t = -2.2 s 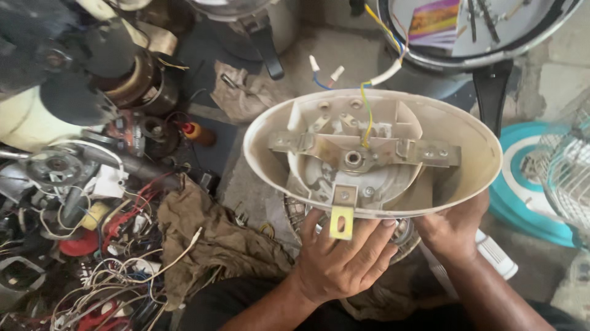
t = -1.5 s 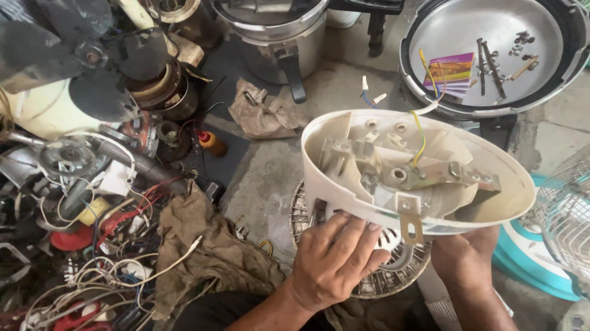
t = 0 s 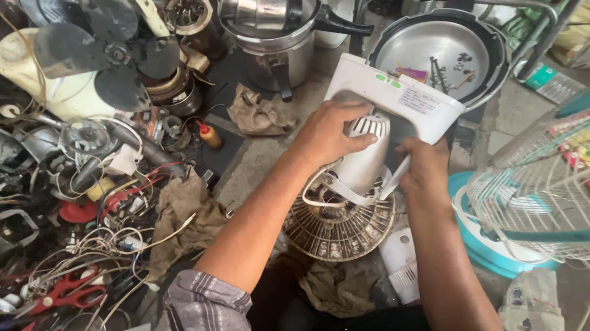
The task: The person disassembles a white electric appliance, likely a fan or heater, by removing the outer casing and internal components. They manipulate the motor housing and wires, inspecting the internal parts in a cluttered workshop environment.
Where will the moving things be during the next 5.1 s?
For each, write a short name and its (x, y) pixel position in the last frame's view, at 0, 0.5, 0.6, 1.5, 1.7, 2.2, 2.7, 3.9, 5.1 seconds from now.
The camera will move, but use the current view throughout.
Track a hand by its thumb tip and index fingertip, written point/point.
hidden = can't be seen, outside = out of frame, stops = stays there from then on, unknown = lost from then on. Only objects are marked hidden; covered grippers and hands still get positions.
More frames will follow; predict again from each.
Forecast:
left hand: (373, 141)/(370, 107) (381, 156)/(382, 122) (379, 156)/(381, 120) (356, 138)/(356, 106) (359, 140)/(358, 107) (359, 137)/(350, 99) (357, 132)/(348, 96) (344, 112)/(345, 98) (345, 113)/(345, 97)
right hand: (405, 141)/(412, 121) (400, 142)/(415, 119) (399, 142)/(413, 120) (391, 145)/(407, 125) (390, 144)/(407, 125) (392, 144)/(406, 125) (389, 145)/(407, 127) stops

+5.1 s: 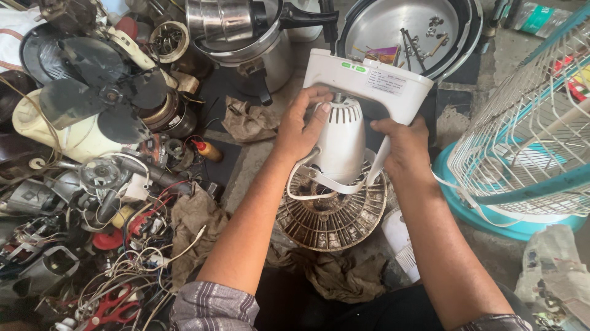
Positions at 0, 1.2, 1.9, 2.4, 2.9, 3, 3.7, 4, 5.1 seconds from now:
left hand: (326, 106)/(324, 91) (337, 111)/(333, 96) (337, 110)/(334, 94) (336, 111)/(332, 96) (333, 117)/(331, 100) (330, 123)/(327, 105) (297, 143)/(282, 117) (292, 215)/(276, 193) (324, 175)/(320, 167)

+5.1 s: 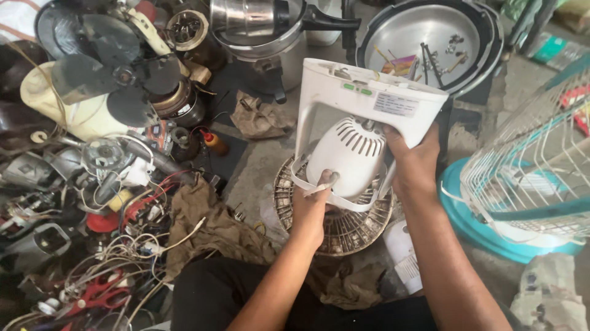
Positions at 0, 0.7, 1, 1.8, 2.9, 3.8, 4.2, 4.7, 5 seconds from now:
white fan body with motor: (359, 131) (364, 159) (366, 183) (361, 228) (377, 246) (377, 243) (376, 239) (379, 242) (380, 241)
left hand: (330, 174)/(325, 166) (313, 209)/(307, 184) (273, 237)/(287, 204) (306, 213)/(331, 203) (323, 226)/(345, 218) (307, 228)/(322, 221) (308, 229)/(322, 220) (309, 226)/(322, 221) (309, 227)/(319, 223)
right hand: (389, 128)/(411, 111) (409, 159)/(420, 135) (410, 198)/(424, 165) (379, 285)/(398, 245) (392, 262)/(439, 227) (395, 280)/(437, 246) (403, 281)/(439, 251) (393, 272)/(430, 249) (397, 273)/(421, 252)

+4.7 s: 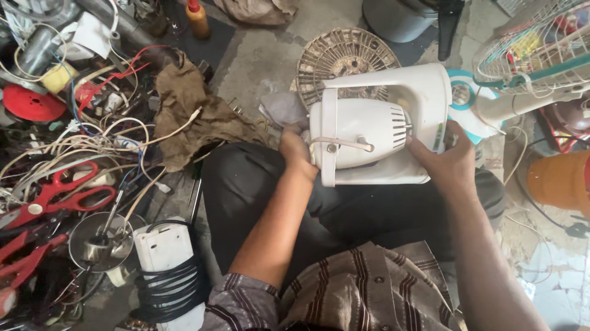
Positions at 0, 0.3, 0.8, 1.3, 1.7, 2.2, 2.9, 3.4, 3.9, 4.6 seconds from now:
white fan body with motor: (383, 127) (382, 127) (393, 130) (398, 140) (413, 150) (408, 144) (412, 146) (414, 140) (353, 105) (359, 110)
left hand: (298, 122)/(312, 119) (297, 125)/(308, 121) (299, 121)/(311, 118) (305, 126)/(314, 125) (315, 119)/(329, 121) (331, 115)/(336, 117) (315, 114)/(335, 122) (303, 111)/(327, 115) (306, 94)/(333, 87) (325, 89)/(349, 83)
right hand: (409, 142)/(432, 125) (409, 144)/(423, 129) (422, 141)/(427, 128) (425, 157)/(438, 148) (433, 177)/(443, 166) (426, 166)/(451, 163) (434, 172)/(453, 168) (451, 175)/(473, 141) (368, 210)/(365, 186) (381, 196)/(387, 179)

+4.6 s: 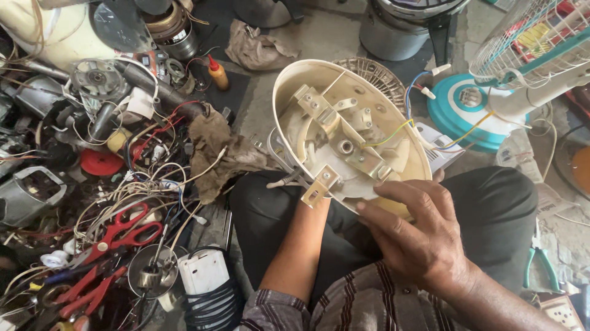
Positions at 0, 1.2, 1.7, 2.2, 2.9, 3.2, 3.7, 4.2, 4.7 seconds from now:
white fan body with motor: (347, 143) (381, 149) (382, 145) (380, 142) (383, 146) (382, 145) (382, 138) (361, 99) (367, 90)
left hand: (321, 127)/(342, 118) (292, 147)/(304, 138) (298, 149)/(306, 142) (300, 150)/(304, 142) (297, 148)/(303, 141) (297, 148)/(304, 141) (285, 140)/(295, 139) (281, 91)/(284, 91) (338, 67)/(339, 42)
right hand: (368, 219)/(363, 203) (414, 180)/(421, 168) (426, 175)/(427, 167) (424, 173)/(426, 163) (422, 176)/(422, 166) (426, 179)/(426, 166) (420, 179)/(424, 168) (386, 151)/(386, 133) (390, 140)/(387, 126)

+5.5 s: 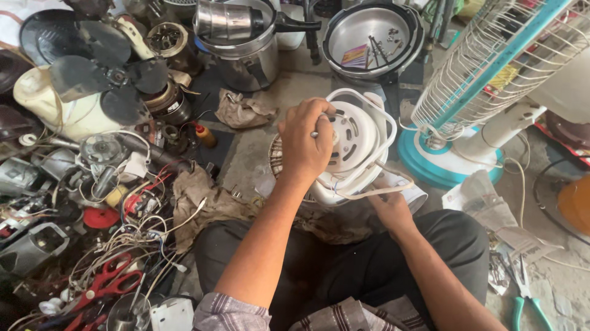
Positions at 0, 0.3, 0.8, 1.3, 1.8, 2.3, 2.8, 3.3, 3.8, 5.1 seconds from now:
white fan body with motor: (348, 149) (346, 150) (333, 153) (313, 163) (321, 180) (314, 178) (320, 184) stops
left hand: (324, 120)/(331, 112) (319, 115)/(326, 110) (290, 112)/(299, 108) (283, 109)/(289, 108) (280, 114)/(287, 132) (255, 126)/(265, 128) (296, 131)/(291, 127) (308, 134)/(305, 132) (311, 133)/(306, 130) (313, 131)/(307, 131)
right hand: (369, 192)/(370, 185) (381, 192)/(384, 178) (386, 98)/(372, 94) (335, 91)/(339, 96) (326, 111)/(328, 117) (311, 117)/(315, 124) (319, 119)/(321, 125) (318, 119)/(317, 115) (318, 121)/(319, 114) (326, 123)/(324, 115)

